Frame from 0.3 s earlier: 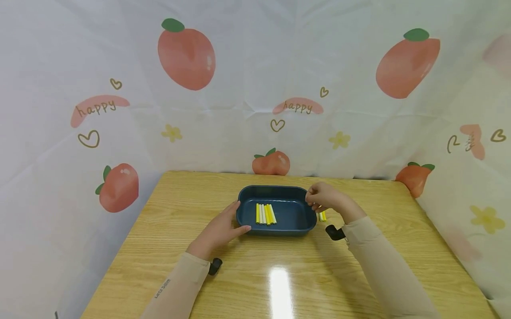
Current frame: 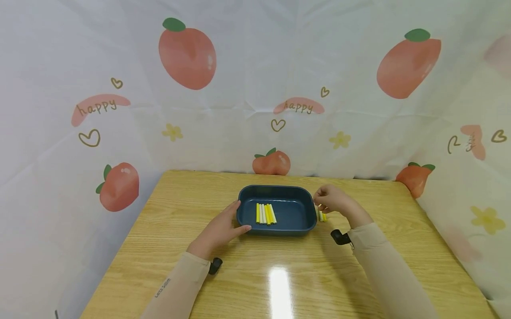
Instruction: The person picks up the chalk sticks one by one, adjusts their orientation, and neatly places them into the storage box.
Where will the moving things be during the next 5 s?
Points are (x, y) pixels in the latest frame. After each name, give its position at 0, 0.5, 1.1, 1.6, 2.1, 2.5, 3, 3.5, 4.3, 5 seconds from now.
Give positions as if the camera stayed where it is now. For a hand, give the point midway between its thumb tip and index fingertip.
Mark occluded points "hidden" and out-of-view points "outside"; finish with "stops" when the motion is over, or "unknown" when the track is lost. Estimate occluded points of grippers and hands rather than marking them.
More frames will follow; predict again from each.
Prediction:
yellow chalk stick: (324, 214) (324, 214) (324, 214) (324, 213) (326, 216) (327, 215) (325, 204) (313, 197) (287, 197) (281, 206)
right hand: (313, 202) (322, 206) (324, 209) (324, 210) (323, 213) (328, 212) (323, 200) (310, 192) (284, 194) (276, 203)

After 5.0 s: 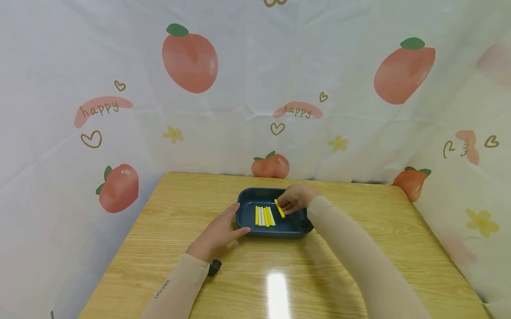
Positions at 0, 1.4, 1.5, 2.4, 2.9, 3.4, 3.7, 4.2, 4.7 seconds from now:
right hand: (275, 205) (273, 212) (274, 212) (293, 202) (299, 202) (309, 201) (314, 201) (320, 205) (318, 211)

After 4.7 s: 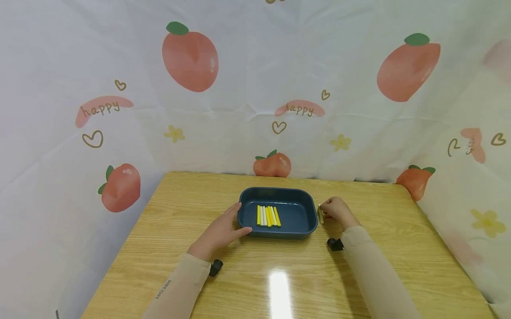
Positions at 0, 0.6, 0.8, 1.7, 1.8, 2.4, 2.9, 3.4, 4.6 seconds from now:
pale cream chalk stick: (321, 214) (323, 215) (323, 216) (331, 211) (331, 209) (323, 202) (309, 195) (291, 197) (283, 213)
right hand: (320, 210) (320, 213) (320, 214) (326, 209) (326, 207) (318, 198) (304, 192) (288, 193) (278, 210)

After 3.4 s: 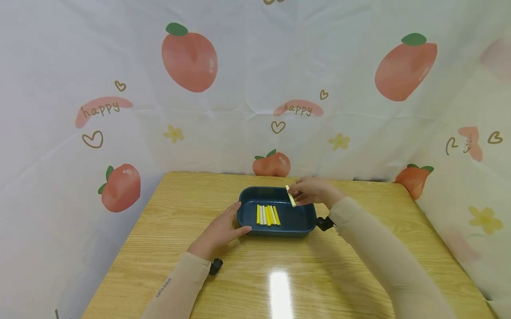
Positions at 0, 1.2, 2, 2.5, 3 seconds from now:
pale cream chalk stick: (291, 196) (282, 212) (280, 215) stops
right hand: (287, 193) (277, 209) (277, 214) (280, 209) (289, 207)

